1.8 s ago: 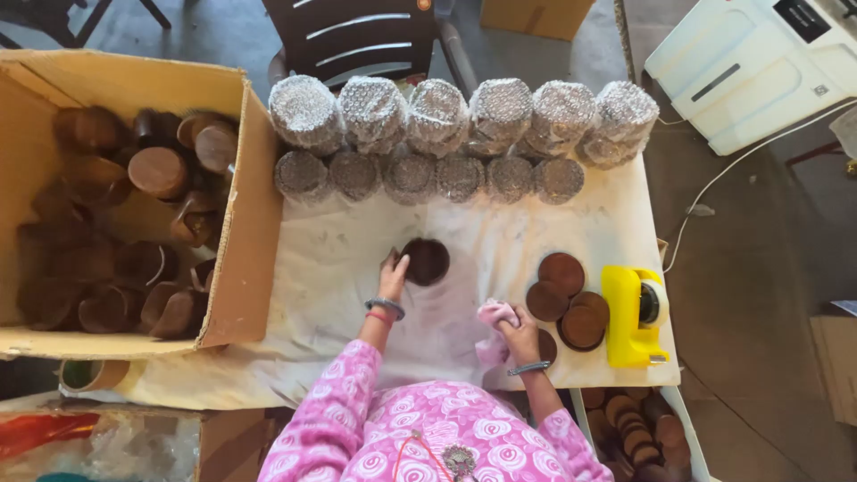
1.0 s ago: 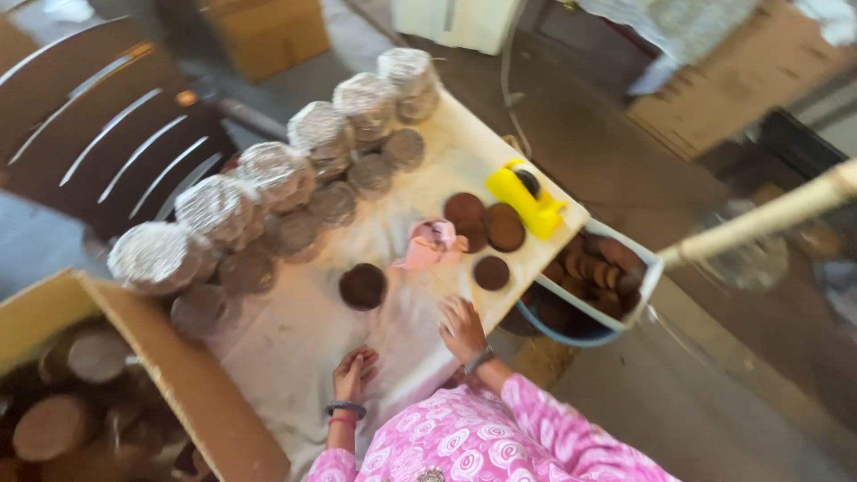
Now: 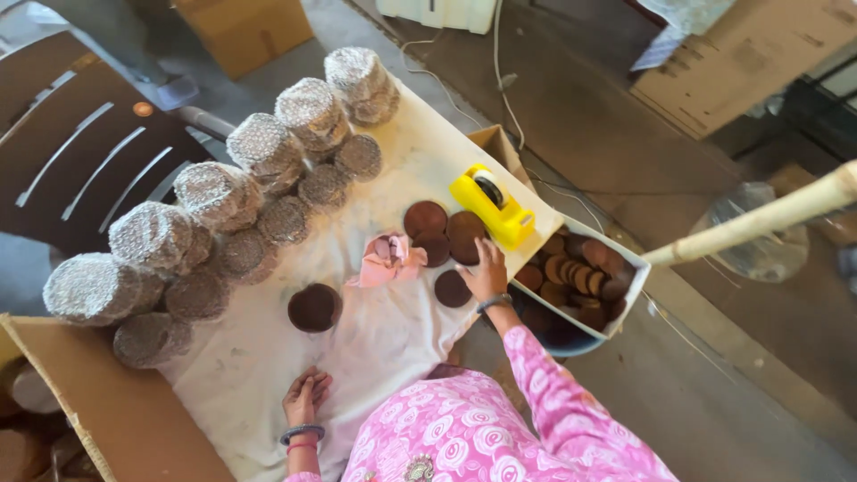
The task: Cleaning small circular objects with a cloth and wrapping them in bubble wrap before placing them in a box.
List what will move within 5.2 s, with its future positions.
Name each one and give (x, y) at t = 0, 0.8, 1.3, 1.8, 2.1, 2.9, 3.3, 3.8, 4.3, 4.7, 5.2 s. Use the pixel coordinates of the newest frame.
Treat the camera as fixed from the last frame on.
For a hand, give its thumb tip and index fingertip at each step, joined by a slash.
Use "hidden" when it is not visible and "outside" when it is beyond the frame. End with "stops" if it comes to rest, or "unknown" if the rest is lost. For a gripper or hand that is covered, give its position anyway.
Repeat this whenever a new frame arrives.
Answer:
pink cloth: (388, 260) (364, 255) (385, 254) (248, 373) (247, 389) (251, 384) (247, 403) (236, 400) (240, 376) (244, 394) (251, 376)
round wooden coaster: (466, 241) (295, 364) (266, 386) (243, 377) (231, 372) hidden hidden hidden (263, 358) (267, 363) (272, 369)
left hand: (310, 375)/(314, 366) (272, 354)/(306, 326) (241, 380)/(273, 345) (237, 362)/(271, 319) (222, 377)/(245, 336) (234, 373)/(256, 334) (272, 358)/(283, 332) (238, 373)/(264, 333) (252, 362)/(272, 333) stops
right hand: (459, 263)/(476, 237) (352, 293)/(348, 273) (385, 257)/(379, 249) (277, 372)/(252, 359) (274, 392)/(248, 379) (286, 386)/(263, 374) (286, 388)/(258, 377) (279, 393)/(249, 379) (281, 362)/(253, 345) (287, 379)/(259, 366) (284, 357)/(262, 343)

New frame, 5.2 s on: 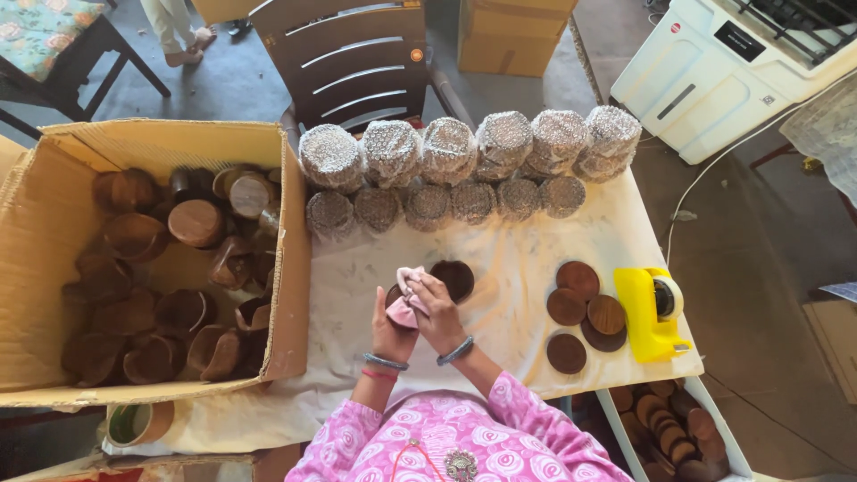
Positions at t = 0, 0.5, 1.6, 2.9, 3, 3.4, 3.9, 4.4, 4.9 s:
pink cloth: (406, 299) (409, 290) (443, 295) (504, 324) (504, 324) (504, 324) (504, 324) (504, 324) (488, 334)
round wooden coaster: (398, 303) (407, 312) (413, 307) (445, 280) stops
dark round wooden coaster: (566, 353) (566, 353) (566, 353) (566, 353) (566, 353) (566, 353) (561, 344) (422, 326) (398, 314)
left hand: (379, 288)/(411, 274) (387, 292)/(408, 288) (400, 285)/(414, 290) (398, 330)/(405, 325) (399, 331)/(404, 325) (390, 336)/(394, 331) (386, 335)/(392, 329) (398, 303)/(433, 302) (376, 297)/(405, 289)
right hand: (412, 301)/(408, 279) (419, 292)/(416, 268) (451, 288)/(449, 279) (461, 285)/(465, 275) (463, 286)/(467, 275) (503, 336)/(502, 327) (536, 356)/(570, 334) (446, 352)/(462, 304) (475, 353)/(473, 328)

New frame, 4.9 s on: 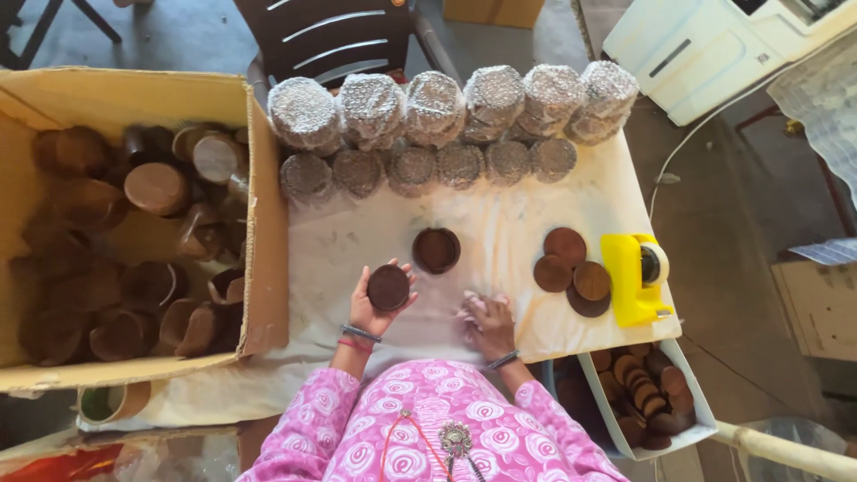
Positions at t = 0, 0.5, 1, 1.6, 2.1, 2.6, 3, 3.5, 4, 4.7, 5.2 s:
pink cloth: (479, 308) (398, 279) (390, 267) (380, 290) (379, 291) (417, 274) (404, 304) (396, 278) (415, 299) (456, 300) (499, 297)
dark round wooden coaster: (388, 288) (389, 287) (384, 286) hidden hidden (401, 293) (386, 276) (385, 276) (385, 275) (394, 267) (429, 291)
left hand: (365, 267)/(396, 259) (373, 259)/(405, 250) (370, 262)/(395, 252) (361, 260)/(398, 251) (360, 266)/(405, 251) (397, 268)/(404, 274) (372, 270)/(378, 257) (386, 268)/(407, 269) (375, 265)/(375, 255) (379, 270)/(373, 263) (415, 287)/(415, 279)
right hand: (464, 324)/(464, 300) (398, 286)/(391, 275) (388, 277)/(383, 262) (383, 301)/(380, 273) (379, 307)/(366, 285) (415, 264)/(413, 259) (400, 297)/(399, 279) (393, 286)/(387, 257) (407, 275)/(402, 271) (451, 289)/(458, 271) (450, 283)/(449, 283)

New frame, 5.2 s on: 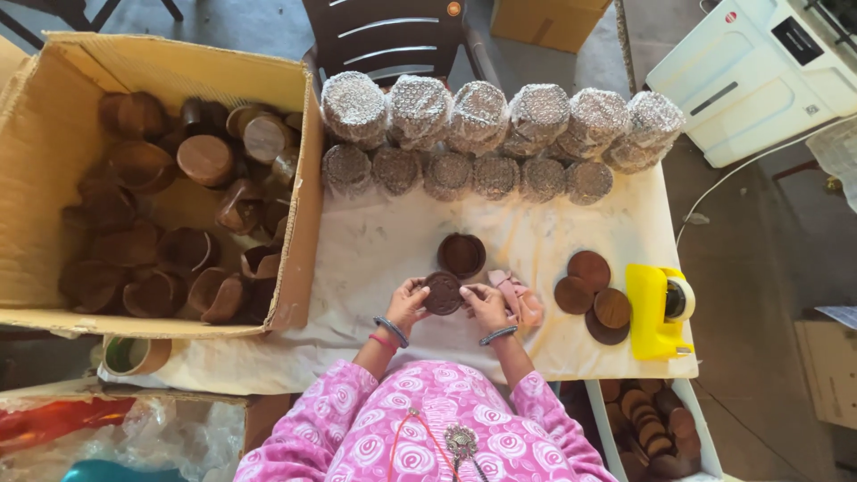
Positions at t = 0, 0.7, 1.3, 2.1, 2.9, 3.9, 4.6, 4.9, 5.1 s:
dark round wooden coaster: (442, 293) (459, 261) (438, 258) stops
left hand: (427, 289)/(427, 280) (395, 298)/(402, 298) (388, 298)/(396, 297) (369, 301)/(376, 298) (369, 285)/(374, 284) (358, 284)/(363, 283) (355, 289)/(359, 288) (355, 293)/(357, 294) (352, 298)/(352, 299)
right hand: (462, 289)/(460, 289) (476, 257)/(484, 258) (491, 289)/(493, 282) (576, 319)/(594, 311) (540, 447)/(538, 448) (547, 430)/(555, 432) (572, 418)/(573, 419) (587, 405)/(588, 403) (595, 398)/(596, 395)

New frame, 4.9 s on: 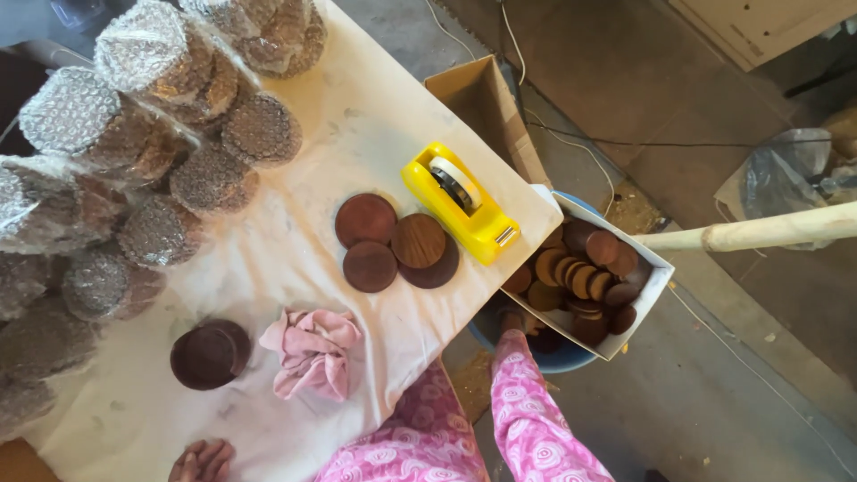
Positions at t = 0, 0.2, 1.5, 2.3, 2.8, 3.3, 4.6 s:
pink cloth: (312, 352) (312, 352) (312, 352) (312, 352) (250, 375) (199, 442) outside
carved wooden coaster: hidden hidden (344, 332) (329, 340) outside outside hidden
left hand: (191, 436)/(205, 426) (191, 444)/(205, 433) (183, 458)/(196, 445) (179, 437)/(197, 422) outside/(146, 441) outside/(107, 460) outside/(117, 457)
right hand: (502, 289)/(504, 283) (497, 284)/(500, 276) (361, 303)/(385, 281) (335, 364)/(349, 307) (221, 416)/(208, 366) (187, 471)/(162, 460) outside

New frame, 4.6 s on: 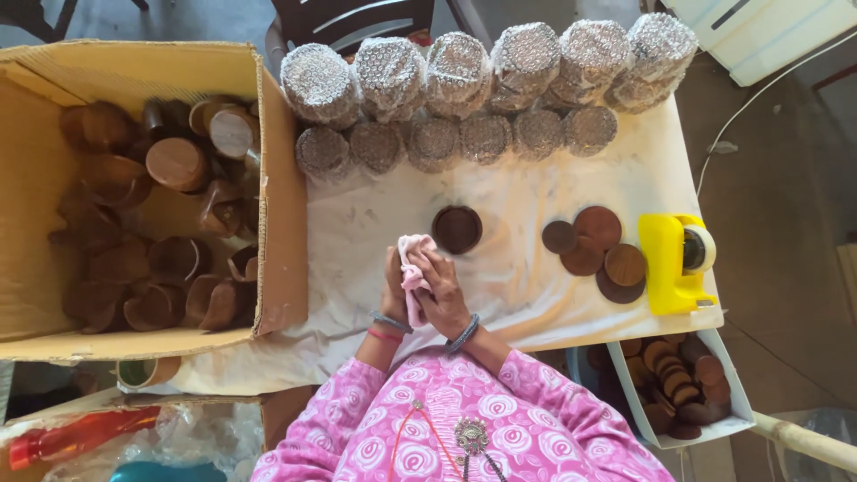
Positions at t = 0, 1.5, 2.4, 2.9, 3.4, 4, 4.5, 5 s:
pink cloth: (414, 272) (574, 340) (580, 353) (588, 350) (520, 272) (501, 271) (497, 304) (533, 286)
light brown wooden coaster: (624, 264) (624, 264) (614, 265) (607, 256) hidden hidden (499, 260) (515, 269)
left hand: (385, 249)/(416, 237) (522, 263)/(521, 246) (602, 289)/(620, 237) (626, 276)/(628, 246) (508, 243)/(552, 253) (490, 254)/(520, 267) (476, 247)/(485, 257) (497, 262)/(498, 263)
right hand: (417, 286)/(412, 253) (587, 341)/(595, 325) (602, 352)/(611, 331) (612, 351)/(626, 331) (510, 291)/(517, 263) (500, 281)/(509, 251) (507, 286)/(504, 283) (532, 270)/(532, 270)

